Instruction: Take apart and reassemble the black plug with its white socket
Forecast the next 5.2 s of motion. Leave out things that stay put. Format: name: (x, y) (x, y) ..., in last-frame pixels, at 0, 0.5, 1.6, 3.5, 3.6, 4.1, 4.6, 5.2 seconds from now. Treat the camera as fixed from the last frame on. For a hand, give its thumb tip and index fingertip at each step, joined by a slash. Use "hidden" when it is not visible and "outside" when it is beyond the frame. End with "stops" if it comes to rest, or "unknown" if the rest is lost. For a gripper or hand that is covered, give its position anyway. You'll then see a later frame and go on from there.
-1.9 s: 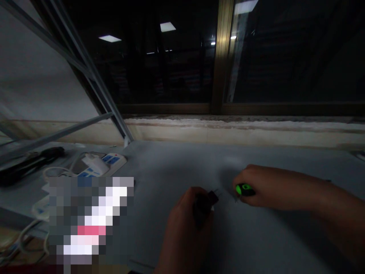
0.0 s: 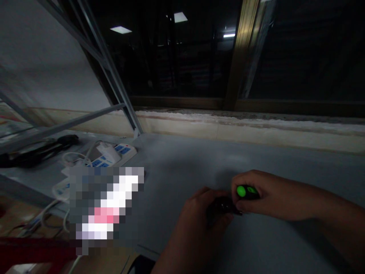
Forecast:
black plug with white socket: (223, 206) (225, 209) (234, 211) (235, 212) (234, 213) (235, 212) (230, 210) (231, 210)
green and black screwdriver: (245, 192) (245, 193) (291, 182) hidden (299, 184) (310, 177) (301, 183) (302, 192)
left hand: (229, 219)/(237, 201) (230, 222)/(239, 204) (234, 219)/(249, 213) (234, 221)/(250, 215) (235, 221)/(250, 214) (240, 223)/(245, 210) (241, 221)/(239, 205) (242, 215)/(236, 201)
right hand: (238, 207)/(238, 210) (236, 209)/(240, 209) (349, 134)/(348, 158) unknown

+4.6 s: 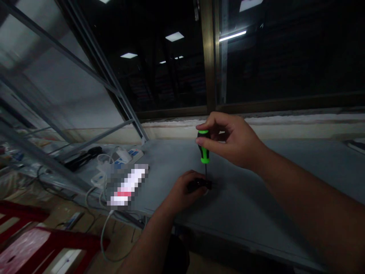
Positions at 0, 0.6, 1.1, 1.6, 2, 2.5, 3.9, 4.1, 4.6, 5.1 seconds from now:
black plug with white socket: (201, 184) (203, 184) (202, 184) (201, 184) (202, 183) (203, 185) (203, 183) (200, 178) (213, 151) (208, 150)
green and black screwdriver: (204, 152) (206, 156) (203, 159) (205, 155) (204, 157) (201, 158) (250, 141) (247, 143) (250, 145) (247, 149)
left hand: (208, 190)/(208, 181) (209, 187)/(208, 180) (207, 186)/(206, 178) (209, 189)/(208, 181) (210, 191)/(209, 181) (209, 192)/(211, 182) (206, 191)/(210, 181) (206, 184)/(206, 175) (217, 147)/(217, 143) (212, 150)/(212, 147)
right hand: (199, 140)/(200, 135) (196, 141)/(199, 136) (200, 144)/(193, 139) (203, 143)/(199, 137) (201, 144)/(201, 140) (196, 146)/(197, 142) (248, 133)/(261, 123) (248, 137)/(260, 128) (254, 135)/(253, 135) (246, 140)/(249, 136)

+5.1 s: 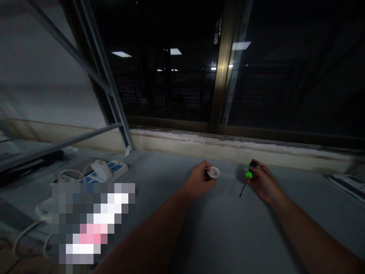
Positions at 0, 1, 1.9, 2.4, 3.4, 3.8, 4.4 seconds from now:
black plug with white socket: (212, 174) (199, 172) (199, 169) (199, 176) (213, 185) (211, 184) (211, 189)
green and black screwdriver: (249, 175) (247, 178) (243, 179) (243, 179) (239, 174) stops
left hand: (217, 174)/(215, 170) (203, 169)/(201, 167) (201, 168)/(200, 165) (204, 173)/(203, 171) (219, 198)/(216, 184) (217, 194)/(216, 178) (219, 197)/(216, 185)
right hand: (249, 166)/(250, 161) (246, 170)/(249, 162) (244, 171)/(245, 163) (243, 172)/(245, 163) (245, 170)/(250, 163) stops

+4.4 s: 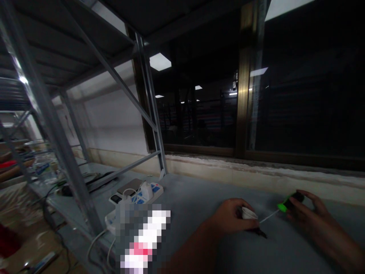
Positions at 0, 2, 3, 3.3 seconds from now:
black plug with white socket: (249, 218) (249, 218) (257, 227) (268, 237)
green and black screwdriver: (282, 207) (280, 208) (279, 216) (297, 219)
left hand: (260, 230)/(254, 215) (263, 239)/(260, 218) (271, 248)/(269, 230) (286, 263)/(282, 243)
right hand: (289, 200)/(297, 190) (284, 216)/(294, 199) (294, 215)/(294, 209) (331, 209)/(312, 210)

